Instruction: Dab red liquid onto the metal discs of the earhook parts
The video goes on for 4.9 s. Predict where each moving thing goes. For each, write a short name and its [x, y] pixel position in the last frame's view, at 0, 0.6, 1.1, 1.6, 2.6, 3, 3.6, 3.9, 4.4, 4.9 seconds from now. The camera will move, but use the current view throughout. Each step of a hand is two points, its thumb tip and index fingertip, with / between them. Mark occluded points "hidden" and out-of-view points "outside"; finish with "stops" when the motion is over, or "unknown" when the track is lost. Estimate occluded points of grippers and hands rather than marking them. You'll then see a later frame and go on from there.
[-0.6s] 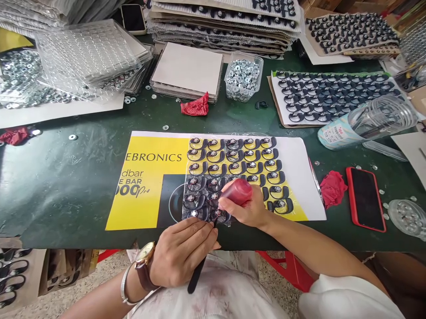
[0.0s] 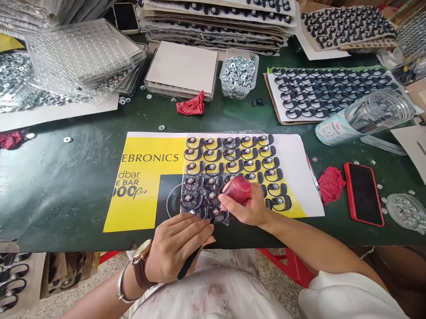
red squeeze bottle: [237, 191] [237, 197] [233, 176] [229, 178] [234, 173] [230, 178] [248, 167] [230, 148] [222, 159] [227, 155]
black tweezers: [193, 253] [188, 223] [195, 236] [198, 237] [192, 228] [187, 213] [188, 220] [194, 213] [199, 213] [198, 211]
left hand: [210, 237]/[216, 231] [202, 218]/[208, 219] [207, 222]/[212, 214] [208, 223]/[213, 215] [205, 215]/[211, 210] [200, 206]/[206, 203] [201, 212]/[209, 209] [202, 203]/[209, 195] [207, 202]/[212, 193] [206, 200]/[211, 192]
right hand: [219, 197]/[227, 208] [219, 206]/[227, 208] [215, 185]/[220, 186] [211, 186]/[216, 185] [217, 178]/[222, 187] [213, 186]/[221, 188] [237, 182]/[232, 178] [214, 158]/[220, 163] [207, 170]/[213, 171] [210, 163]/[215, 166]

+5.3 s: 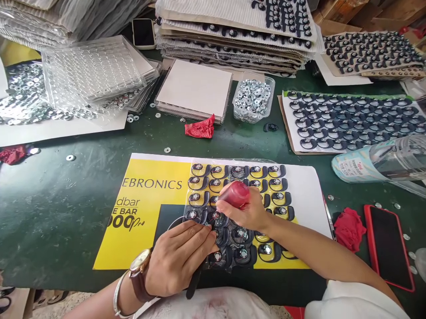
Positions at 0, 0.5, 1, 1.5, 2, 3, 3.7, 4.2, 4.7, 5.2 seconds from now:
red squeeze bottle: [234, 195] [237, 197] [233, 206] [241, 178] [264, 170] [236, 180] [239, 177] [240, 179] [244, 177] [244, 157]
black tweezers: [200, 266] [192, 244] [189, 218] [201, 231] [212, 233] [215, 237] [212, 232] [200, 222] [197, 212] [203, 222]
left hand: [211, 248]/[218, 239] [205, 234]/[215, 231] [205, 217]/[209, 218] [210, 231]/[217, 220] [219, 231]/[224, 221] [220, 232]/[225, 220] [219, 227]/[224, 217] [211, 214]/[221, 208] [210, 206]/[217, 205] [214, 213]/[220, 204]
right hand: [217, 204]/[223, 208] [220, 205]/[226, 210] [213, 221]/[221, 213] [231, 189]/[229, 190] [261, 178]/[251, 171] [220, 191]/[225, 191] [222, 184]/[226, 189] [222, 188]/[227, 188] [228, 191]/[230, 190] [226, 169]/[230, 170]

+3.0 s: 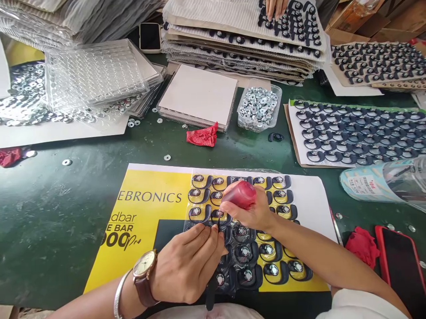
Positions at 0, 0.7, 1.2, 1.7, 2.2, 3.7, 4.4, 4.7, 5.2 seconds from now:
red squeeze bottle: [240, 196] [243, 192] [243, 194] [248, 194] [248, 172] [243, 175] [239, 179] [250, 170] [249, 159]
black tweezers: [214, 261] [211, 256] [199, 244] [195, 232] [202, 244] [206, 226] [194, 198] [190, 209] [202, 225]
left hand: [220, 256]/[226, 241] [219, 250]/[225, 238] [211, 234]/[223, 229] [210, 226]/[218, 225] [214, 234]/[222, 224] [217, 222]/[224, 213] [208, 198]/[213, 199] [207, 204]/[216, 203] [212, 217]/[221, 209]
right hand: [222, 208]/[226, 207] [224, 200]/[228, 205] [224, 204]/[229, 204] [231, 211]/[232, 208] [230, 185]/[233, 184] [226, 177]/[229, 187] [220, 189]/[225, 190] [234, 178]/[236, 185] [241, 172]/[239, 173]

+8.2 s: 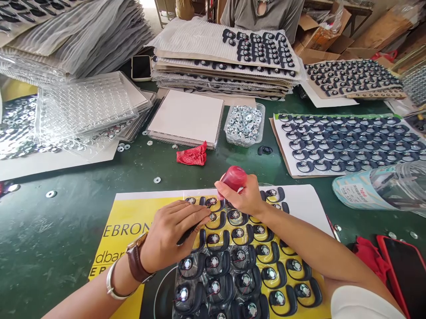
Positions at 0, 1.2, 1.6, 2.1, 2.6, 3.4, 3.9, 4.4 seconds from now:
red squeeze bottle: [232, 179] hidden [257, 160] stops
black tweezers: [188, 232] [200, 211] [203, 210] [206, 216] [202, 212] [202, 215] hidden hidden
crumpled red rag: [371, 257] [371, 257] [371, 257] [371, 257] [379, 258] [222, 210] [215, 195] hidden
folded stained red rag: [193, 155] [193, 155] [184, 156] [212, 152] stops
left hand: [202, 221]/[214, 216] [199, 205]/[206, 204] [205, 205]/[209, 203] [208, 208]/[212, 205] [209, 206]/[209, 202] [205, 209]/[209, 210] [202, 211]/[213, 204] [202, 211]/[210, 208]
right hand: [216, 185]/[223, 197] [245, 164]/[240, 166] [184, 164]/[185, 155] [223, 178]/[215, 161] [379, 251]/[374, 248] [225, 210]/[225, 220] [225, 198]/[217, 204] unknown

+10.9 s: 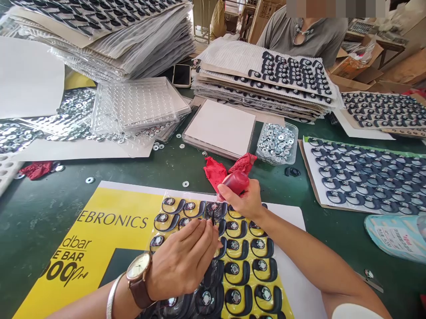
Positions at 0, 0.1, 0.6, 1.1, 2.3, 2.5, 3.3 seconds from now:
red squeeze bottle: [234, 184] [237, 184] [236, 183] [239, 184] [272, 191] [273, 189] [278, 184]
black tweezers: [213, 222] [213, 221] [213, 220] [193, 248] [164, 246] [181, 231] hidden
crumpled red rag: [214, 174] [214, 174] [214, 174] [214, 174] [214, 174] [214, 174] [218, 197]
left hand: [216, 248]/[220, 233] [217, 248]/[220, 233] [216, 248]/[220, 232] [201, 233]/[213, 225] [181, 229]/[194, 223] [172, 224]/[187, 222] [199, 214]/[206, 212]
right hand: [219, 187]/[223, 198] [222, 187]/[224, 196] [220, 186]/[228, 199] [221, 187]/[230, 202] [278, 185]/[270, 182] [264, 185]/[266, 184] [216, 193]/[209, 194]

